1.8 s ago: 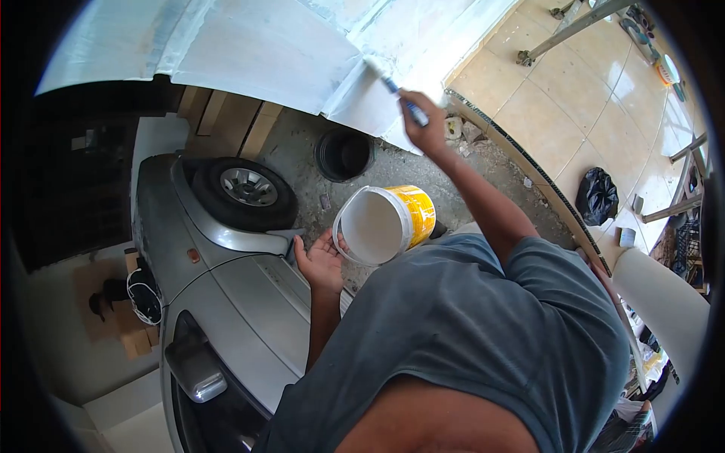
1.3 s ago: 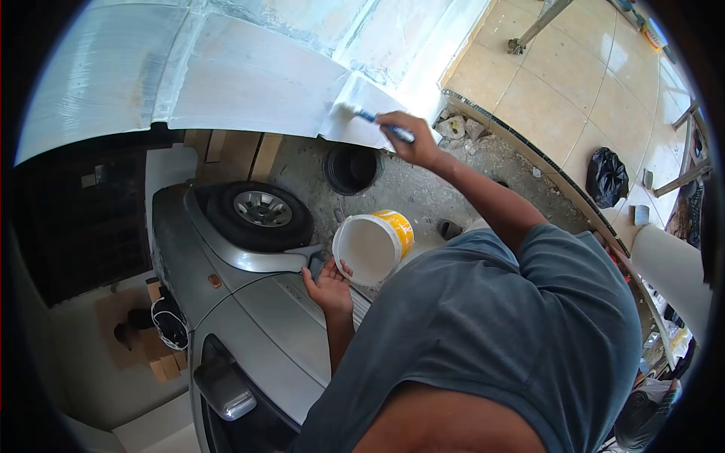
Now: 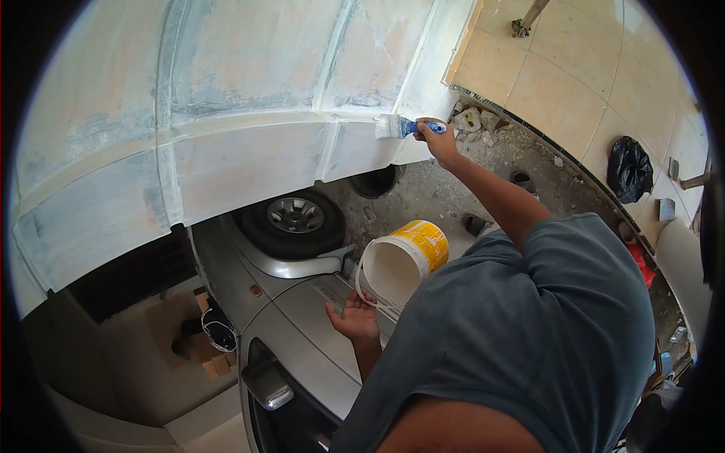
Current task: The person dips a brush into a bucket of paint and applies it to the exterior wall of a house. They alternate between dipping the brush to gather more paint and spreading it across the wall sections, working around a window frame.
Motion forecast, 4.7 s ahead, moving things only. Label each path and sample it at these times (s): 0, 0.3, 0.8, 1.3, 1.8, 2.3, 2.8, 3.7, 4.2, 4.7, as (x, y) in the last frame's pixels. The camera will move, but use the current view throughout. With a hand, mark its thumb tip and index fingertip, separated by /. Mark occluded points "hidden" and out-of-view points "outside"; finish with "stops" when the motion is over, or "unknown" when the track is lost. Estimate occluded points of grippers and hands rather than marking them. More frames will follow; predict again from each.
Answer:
blue-handled paintbrush: (407, 127) (400, 137) (411, 128) (382, 100) (474, 139) (478, 255) (513, 298) (598, 185) hidden hidden
white paint bucket with yellow label: (404, 262) (414, 261) (420, 255) (425, 267) (428, 274) (435, 280) (468, 312) hidden hidden hidden
left hand: (322, 304)/(356, 290) (330, 307)/(366, 292) (335, 306)/(371, 288) (343, 322)/(378, 302) (355, 302)/(389, 284) (373, 285)/(407, 266) (404, 312)/(442, 287) (481, 292)/(532, 245) unknown
right hand: (418, 121)/(416, 121) (402, 138)/(401, 135) (420, 125)/(418, 123) (391, 84)/(392, 89) (492, 129)/(492, 130) (514, 254)/(513, 248) (544, 295)/(541, 290) (613, 169)/(606, 182) unknown

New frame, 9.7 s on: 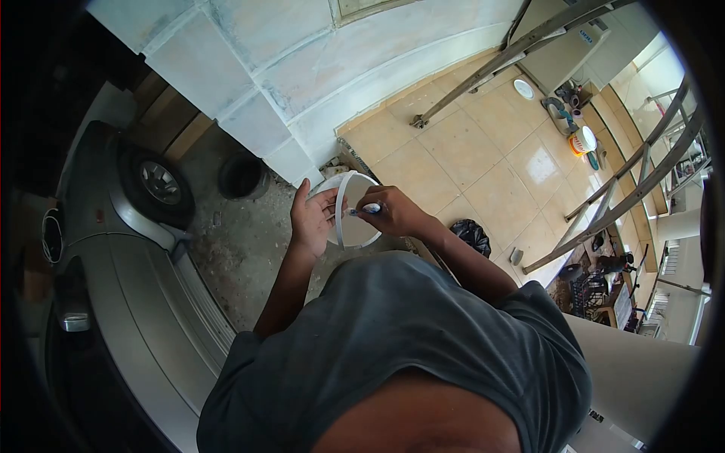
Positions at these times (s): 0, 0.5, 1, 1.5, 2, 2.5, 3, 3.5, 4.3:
blue-handled paintbrush: (357, 212) hidden hidden hidden hidden hidden (356, 227) (357, 220) (359, 211)
white paint bucket with yellow label: (350, 211) (359, 212) (366, 211) (378, 216) (373, 217) (365, 210) (355, 222) (350, 208) (369, 221)
left hand: (302, 180)/(342, 189) (316, 175)/(354, 186) (325, 175)/(361, 187) (335, 177)/(370, 190) (330, 176)/(365, 190) (321, 171)/(359, 183) (309, 173)/(350, 188) (299, 173)/(345, 184) (307, 172)/(349, 186)
right hand: (364, 216)/(361, 211) (359, 214)/(359, 215) (358, 213)/(357, 212) (363, 215)/(358, 212) (363, 212)/(357, 208) (353, 206)/(349, 204) (360, 229)/(346, 219) (341, 206)/(335, 205) (363, 211)/(357, 210)

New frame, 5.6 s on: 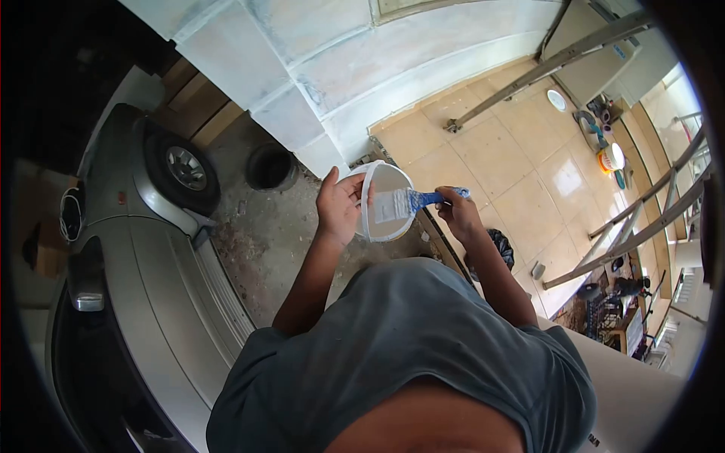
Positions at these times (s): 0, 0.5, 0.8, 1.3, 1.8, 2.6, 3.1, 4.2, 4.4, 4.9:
blue-handled paintbrush: (417, 200) (414, 205) (417, 208) (423, 211) (430, 212) (426, 214) (427, 215) (422, 216) (427, 218) (433, 221)
white paint bucket with yellow label: (379, 202) (368, 211) (371, 212) (376, 213) (382, 213) (380, 214) stops
left hand: (328, 167)/(368, 175) (321, 176)/(357, 181) (319, 178)/(354, 183) (324, 176)/(360, 183) (328, 177)/(364, 183) (325, 179)/(362, 184) (325, 181)/(363, 187) (313, 181)/(353, 187) (314, 181)/(354, 186) (320, 179)/(360, 186)
right hand: (443, 190)/(439, 192) (436, 197)/(434, 199) (433, 200)/(433, 204) (436, 203)/(438, 207) (442, 205)/(443, 208) (438, 207)/(439, 211) (440, 209)/(441, 212) (436, 209)/(435, 212) (442, 212)/(441, 213) (451, 211)/(449, 215)

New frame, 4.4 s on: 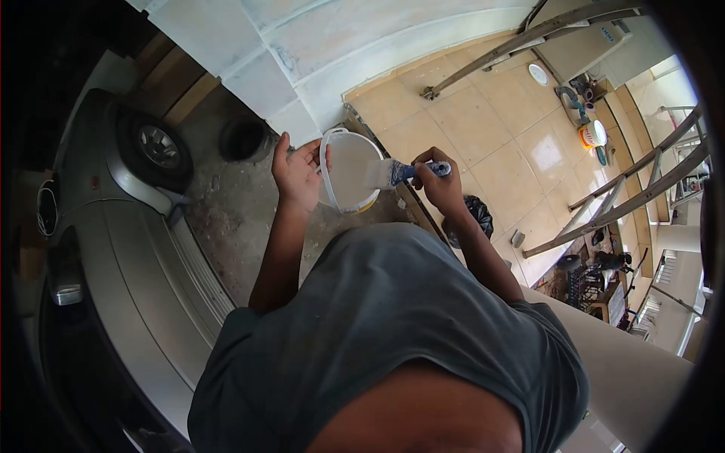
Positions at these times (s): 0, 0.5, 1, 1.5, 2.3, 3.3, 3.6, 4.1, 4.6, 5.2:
blue-handled paintbrush: (402, 172) (409, 175) (410, 175) (410, 180) (393, 165) (334, 23) (328, 10) outside (311, 13) (310, 16)
white paint bucket with yellow label: (347, 172) (348, 171) (347, 169) (347, 172) (313, 175) (283, 143) (283, 114) (282, 95) (263, 98) (262, 107)
left hand: (282, 134)/(325, 141) (289, 132)/(331, 140) (289, 129)/(330, 138) (287, 130)/(330, 139) (260, 142)/(307, 146) (221, 127)/(255, 130) (217, 109)/(250, 113) (213, 89)/(243, 96) (204, 94)/(234, 102) (199, 99)/(231, 106)
right hand: (418, 166)/(417, 167) (427, 164)/(426, 168) (430, 163)/(428, 167) (432, 167)/(429, 172) (421, 157)/(416, 162) (355, 27)/(351, 27) (341, 12)/(337, 12) outside (319, 14)/(316, 16) (322, 14)/(317, 16)

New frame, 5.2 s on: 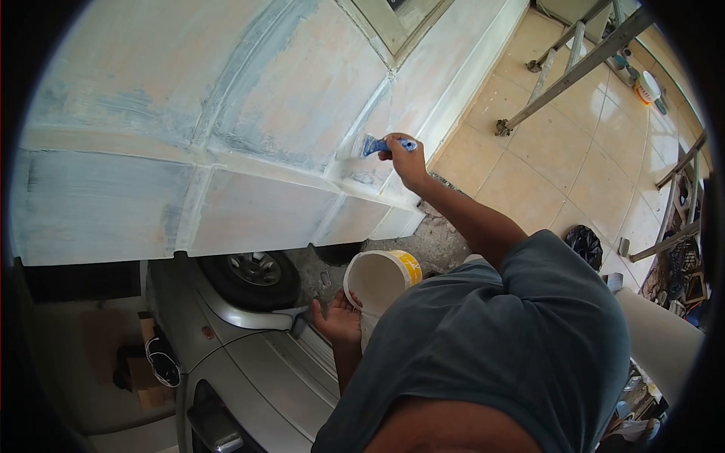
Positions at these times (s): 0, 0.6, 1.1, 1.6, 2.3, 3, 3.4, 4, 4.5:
blue-handled paintbrush: (376, 145) (419, 90) (357, 174) (406, 134) (406, 64) (285, 123) (310, 65) (311, 82) (328, 18)
left hand: (311, 301)/(346, 288) (319, 309)/(351, 294) (322, 312)/(355, 296) (319, 314)/(354, 295) stops
right hand: (390, 139)/(384, 141) (435, 92)/(429, 92) (370, 168)/(365, 171) (425, 126)/(419, 128) (425, 79)/(420, 70) (312, 141)/(300, 134) (337, 70)/(329, 63) (334, 99)/(324, 91) (352, 22)/(346, 16)

